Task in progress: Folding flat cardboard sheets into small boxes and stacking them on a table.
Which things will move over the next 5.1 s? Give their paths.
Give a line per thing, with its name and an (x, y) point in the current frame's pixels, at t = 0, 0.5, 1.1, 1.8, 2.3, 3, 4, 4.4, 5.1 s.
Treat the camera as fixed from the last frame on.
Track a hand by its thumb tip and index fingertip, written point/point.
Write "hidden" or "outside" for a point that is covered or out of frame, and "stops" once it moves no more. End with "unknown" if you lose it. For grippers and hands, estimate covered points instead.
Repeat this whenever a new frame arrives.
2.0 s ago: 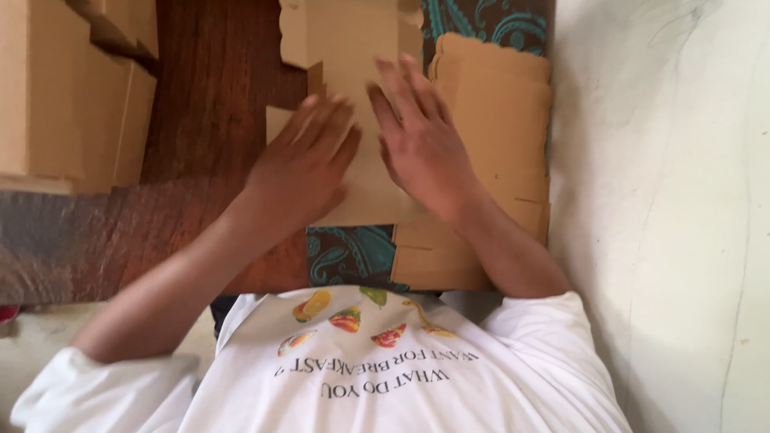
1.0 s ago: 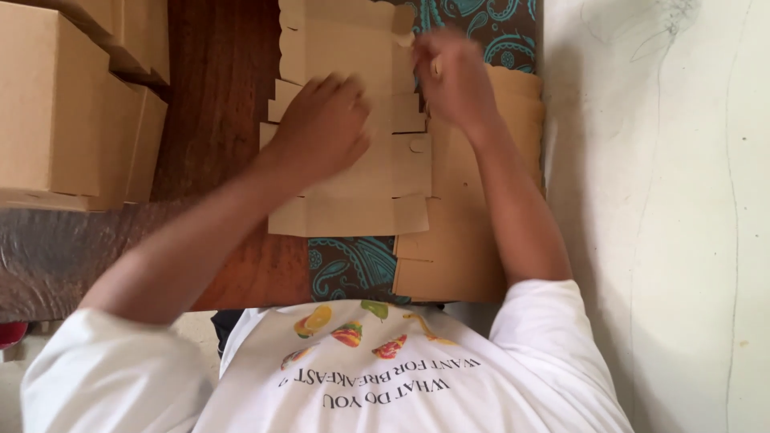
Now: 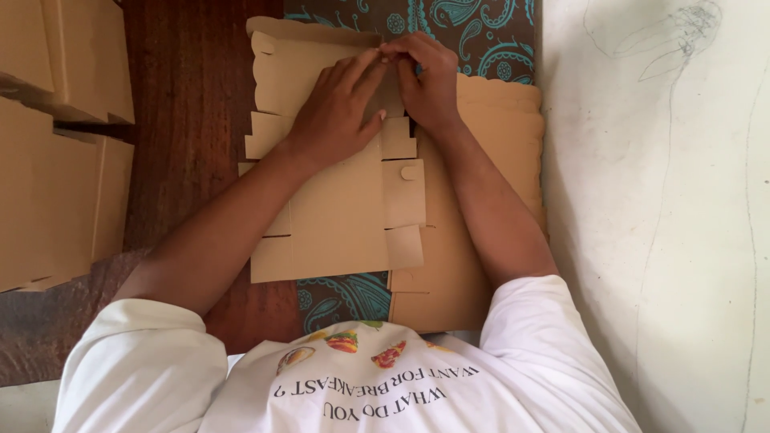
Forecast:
left hand: (382, 110)/(387, 58) (383, 115)/(382, 56) (383, 119)/(383, 61) (383, 122)/(386, 62) (381, 119)/(390, 72) (384, 120)/(391, 75) (383, 120)/(392, 75) (371, 111)/(387, 85) (269, 55)/(245, 54)
right hand: (407, 54)/(383, 53) (389, 50)/(388, 40) (394, 49)/(401, 38) (391, 47)/(397, 49) (398, 51)/(404, 46) (395, 48)/(394, 47) (394, 53)/(386, 49) (380, 53)/(389, 47) (390, 55)/(389, 52)

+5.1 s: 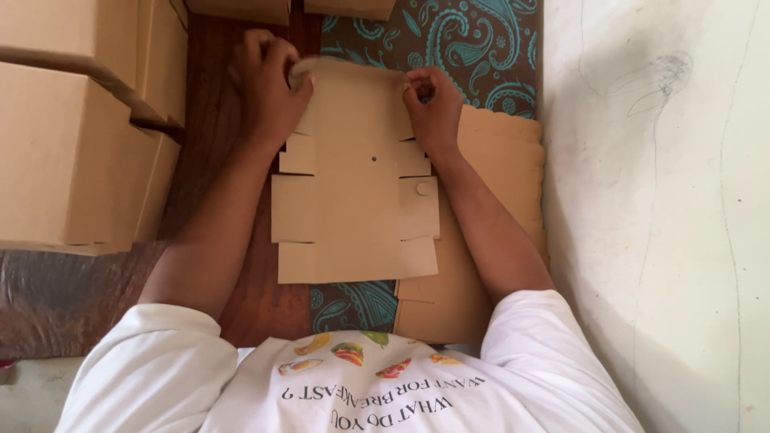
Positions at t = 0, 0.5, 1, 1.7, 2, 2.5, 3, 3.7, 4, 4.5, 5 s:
brown cardboard box blank with scalloped lid: (356, 168) (356, 174) (356, 170) (356, 168) (355, 170) (354, 170) (356, 170) (352, 167) (359, 140) (357, 139) (363, 138)
left hand: (305, 74)/(286, 70) (323, 79)/(323, 80) (318, 69)/(327, 68) (324, 72)/(316, 67) (322, 69)/(316, 66) (315, 70)/(320, 65) (322, 68)/(325, 65) (319, 65)/(318, 67) (365, 62)/(340, 33) (405, 196)/(401, 138) (406, 179)/(413, 139)
right hand: (409, 80)/(409, 78) (324, 118)/(322, 65) (336, 107)/(330, 69) (339, 100)/(336, 67) (338, 102)/(332, 68) (335, 105)/(331, 69) (334, 111)/(326, 72) (353, 109)/(330, 69) (462, 65)/(453, 60) (423, 141)/(422, 123) (418, 174)/(413, 176)

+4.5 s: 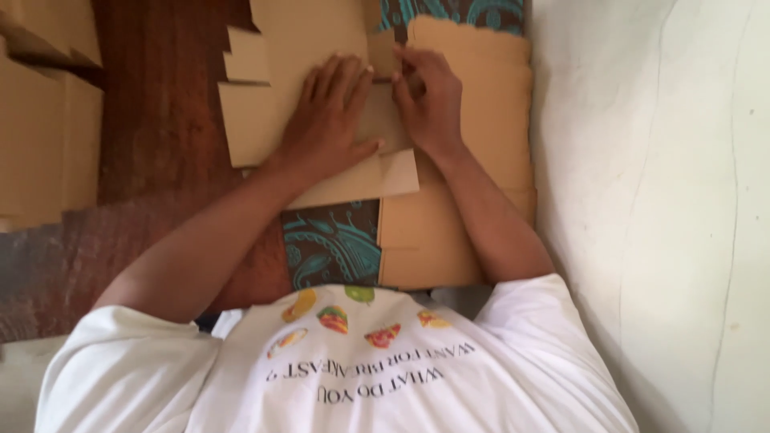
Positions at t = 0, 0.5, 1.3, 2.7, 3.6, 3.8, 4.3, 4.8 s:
brown cardboard box blank with scalloped lid: (320, 72) (327, 70) (328, 75) (332, 77) stops
left hand: (382, 139)/(373, 69) (381, 119)/(386, 68) (386, 124)/(395, 80) (382, 124)/(398, 98) (378, 119)/(391, 106) (378, 120)/(390, 107) (349, 126)/(347, 121) (296, 114)/(279, 102)
right hand: (399, 71)/(396, 48) (395, 111)/(389, 114) (411, 96)/(413, 69) (402, 92)/(398, 79) (399, 86)/(399, 75) (397, 85)/(403, 77) (393, 92)/(396, 76) (376, 87)/(399, 39)

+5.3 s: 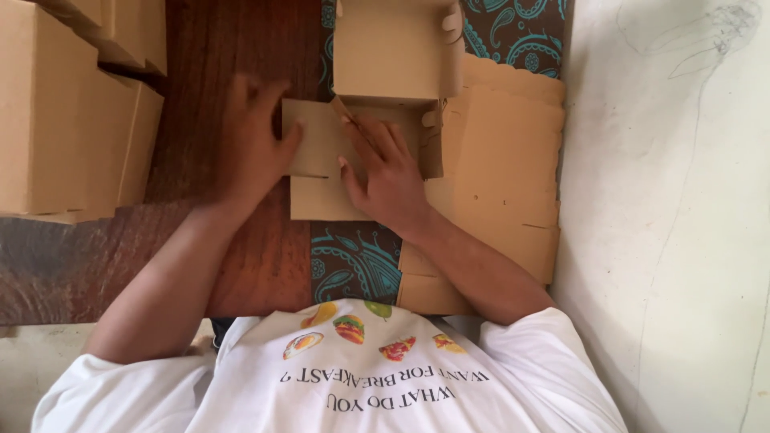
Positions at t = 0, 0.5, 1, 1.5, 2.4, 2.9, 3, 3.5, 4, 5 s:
brown cardboard box blank with scalloped lid: (385, 103) (385, 106) (387, 104) (387, 107) (384, 110) (384, 106) (381, 89) (384, 74) (388, 70) (400, 66)
left hand: (300, 123)/(292, 89) (317, 113)/(324, 106) (330, 110)/(325, 100) (327, 109)/(312, 103) (327, 109)/(325, 114) (325, 104)/(313, 132) (328, 83)/(315, 109) (446, 207)/(445, 182) (433, 153)/(432, 146) (435, 145)/(442, 112)
right hand: (342, 153)/(346, 116) (353, 156)/(337, 132) (340, 159)/(346, 113) (340, 167)/(335, 122) (341, 166)/(331, 132) (343, 165)/(335, 145) (371, 154)/(362, 139) (447, 128)/(444, 123) (446, 131)/(444, 113) (443, 130)/(451, 111)

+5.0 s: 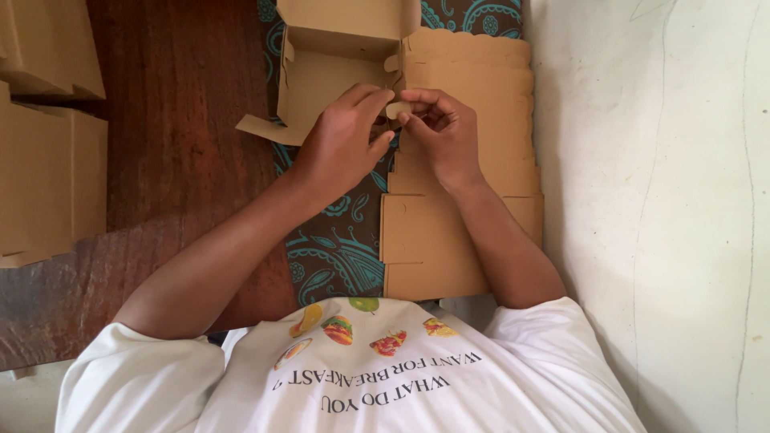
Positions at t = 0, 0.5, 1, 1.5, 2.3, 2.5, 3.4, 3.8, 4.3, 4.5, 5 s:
brown cardboard box blank with scalloped lid: (342, 55) (337, 60) (334, 59) (338, 62) (339, 69) (345, 68) (351, 70) (344, 71) stops
left hand: (391, 133)/(393, 97) (397, 135)/(393, 105) (395, 131)/(393, 106) (396, 134)/(401, 108) (291, 118)/(277, 135) (317, 131)/(306, 137) (312, 124)/(307, 134) (308, 127)/(308, 128) (305, 126)/(309, 132) (310, 135)/(311, 135) (298, 122)/(303, 124)
right hand: (400, 115)/(404, 95) (396, 116)/(401, 95) (408, 115)/(407, 89) (396, 117)/(399, 103) (410, 118)/(400, 109) (330, 171)/(353, 151) (332, 159)/(346, 174) (325, 153)/(323, 134) (329, 152)/(323, 129) (327, 153)/(319, 132) (332, 147)/(319, 129)

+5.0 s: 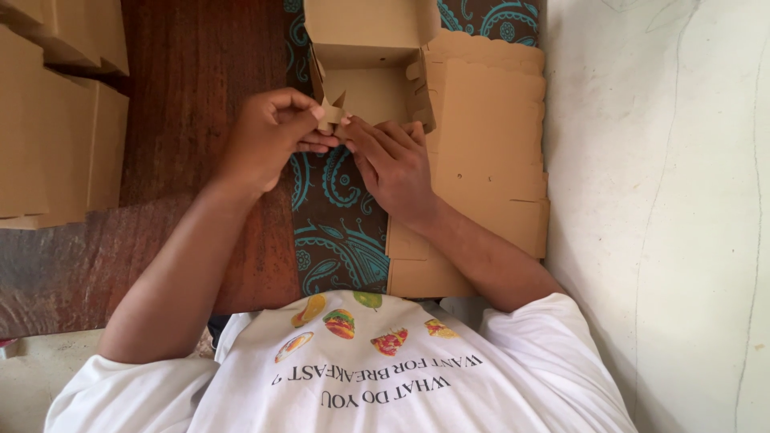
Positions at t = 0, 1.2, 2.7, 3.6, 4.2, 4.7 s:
brown cardboard box blank with scalloped lid: (369, 61) (372, 65) (361, 65) (380, 89) (381, 72) (378, 71)
left hand: (319, 110)/(323, 112) (323, 127)/(322, 122) (335, 132)/(325, 141) (325, 127)/(290, 135) (316, 63)/(328, 8) (321, 73)/(322, 35)
right hand: (352, 135)/(341, 116) (346, 156)/(333, 142) (338, 167)/(335, 143) (462, 70)/(470, 41) (443, 85)/(459, 39) (435, 83)/(458, 42)

